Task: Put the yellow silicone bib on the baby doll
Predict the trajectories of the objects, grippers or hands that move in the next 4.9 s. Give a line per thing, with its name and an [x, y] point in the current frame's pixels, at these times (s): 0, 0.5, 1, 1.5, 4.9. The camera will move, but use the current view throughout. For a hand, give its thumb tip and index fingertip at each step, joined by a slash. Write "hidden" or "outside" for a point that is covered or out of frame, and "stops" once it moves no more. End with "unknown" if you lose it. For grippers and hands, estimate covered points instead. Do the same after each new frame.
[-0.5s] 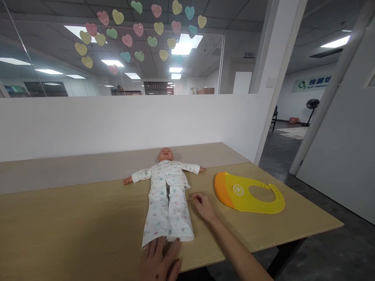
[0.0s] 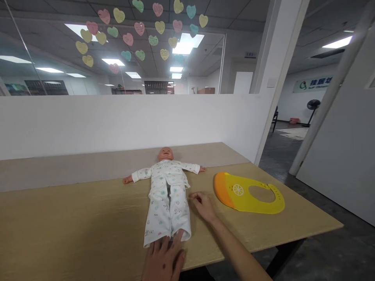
yellow silicone bib with orange pocket: [243, 192] [243, 192] [243, 192] [243, 192] [177, 218]
left hand: [179, 253]/[182, 233] [182, 251]/[183, 234] [180, 248]/[180, 231] [179, 249]/[179, 235] [132, 210]/[139, 203]
right hand: [195, 200]/[191, 200] [195, 201]/[191, 200] [194, 203]/[190, 200] [194, 203]/[190, 201] [204, 167]/[193, 155]

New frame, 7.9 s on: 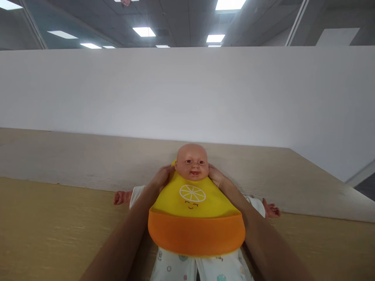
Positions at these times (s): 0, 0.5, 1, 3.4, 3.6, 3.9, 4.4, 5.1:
baby doll in white pajamas: [196, 254] [197, 256] [198, 261] [198, 263] [199, 264] [195, 264] [194, 250] [195, 238]
left hand: [179, 169]/[184, 167] [180, 173]/[181, 164] [176, 173]/[173, 156] [179, 166]/[176, 171] [178, 166]/[176, 170] [175, 167]/[181, 166] [173, 166]/[177, 166] [175, 166]/[176, 172]

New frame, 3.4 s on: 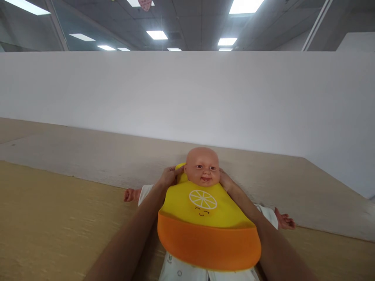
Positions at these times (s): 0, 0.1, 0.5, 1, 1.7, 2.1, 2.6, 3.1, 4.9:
baby doll in white pajamas: [208, 269] [208, 270] [205, 270] [206, 255] [206, 243] [205, 237] [204, 233] [204, 228] [202, 219]
left hand: [189, 168]/[185, 172] [188, 168]/[185, 171] [185, 168]/[190, 168] [183, 168]/[187, 168] [185, 167]/[185, 174] [187, 177]/[177, 180] [183, 171]/[179, 178] [183, 172]/[184, 174] [190, 164]/[193, 162]
right hand: [206, 172]/[207, 171] [207, 170]/[206, 172] [208, 168]/[205, 170] [207, 170]/[207, 172] [210, 168]/[209, 171] [209, 168]/[208, 170] [210, 166]/[207, 171] [210, 168]/[210, 174] [211, 167]/[204, 163]

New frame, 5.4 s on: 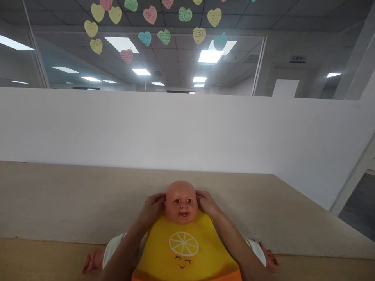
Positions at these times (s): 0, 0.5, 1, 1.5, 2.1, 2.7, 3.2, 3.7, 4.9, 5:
yellow silicone bib with orange pocket: [184, 251] [183, 249] [183, 247] [181, 248] [181, 243] [183, 238] [183, 235] stops
baby doll in white pajamas: [185, 276] outside outside outside outside stops
left hand: [169, 200]/[174, 199] [170, 200]/[176, 200] [168, 203]/[173, 206] [168, 204]/[173, 204] [162, 223]/[163, 220] [151, 236]/[154, 226] outside/[141, 269] outside/[144, 265] outside outside
right hand: [193, 199]/[186, 198] [196, 203]/[189, 202] [196, 204]/[190, 205] [197, 205]/[191, 205] [210, 228]/[206, 219] [219, 224]/[214, 217] outside outside outside outside

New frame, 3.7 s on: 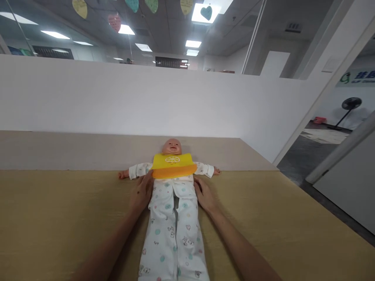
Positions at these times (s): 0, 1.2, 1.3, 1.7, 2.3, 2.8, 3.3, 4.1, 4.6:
left hand: [152, 181]/[152, 170] [148, 204]/[151, 201] [148, 204]/[151, 201] [149, 203]/[151, 198] [146, 206]/[147, 205] outside outside outside outside
right hand: [195, 184]/[191, 178] [196, 198]/[193, 185] [196, 198]/[192, 185] [193, 196]/[193, 187] [194, 200]/[194, 189] [195, 200]/[195, 189] [195, 200]/[195, 191] stops

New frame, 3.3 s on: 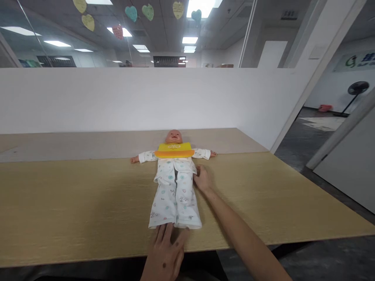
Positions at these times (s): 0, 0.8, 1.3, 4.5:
left hand: [176, 244]/[189, 226] [182, 242]/[187, 225] [183, 236]/[184, 222] [153, 146]/[155, 148]
right hand: [194, 174]/[194, 168] [195, 174]/[193, 169] [195, 174]/[193, 169] [198, 149]/[197, 148]

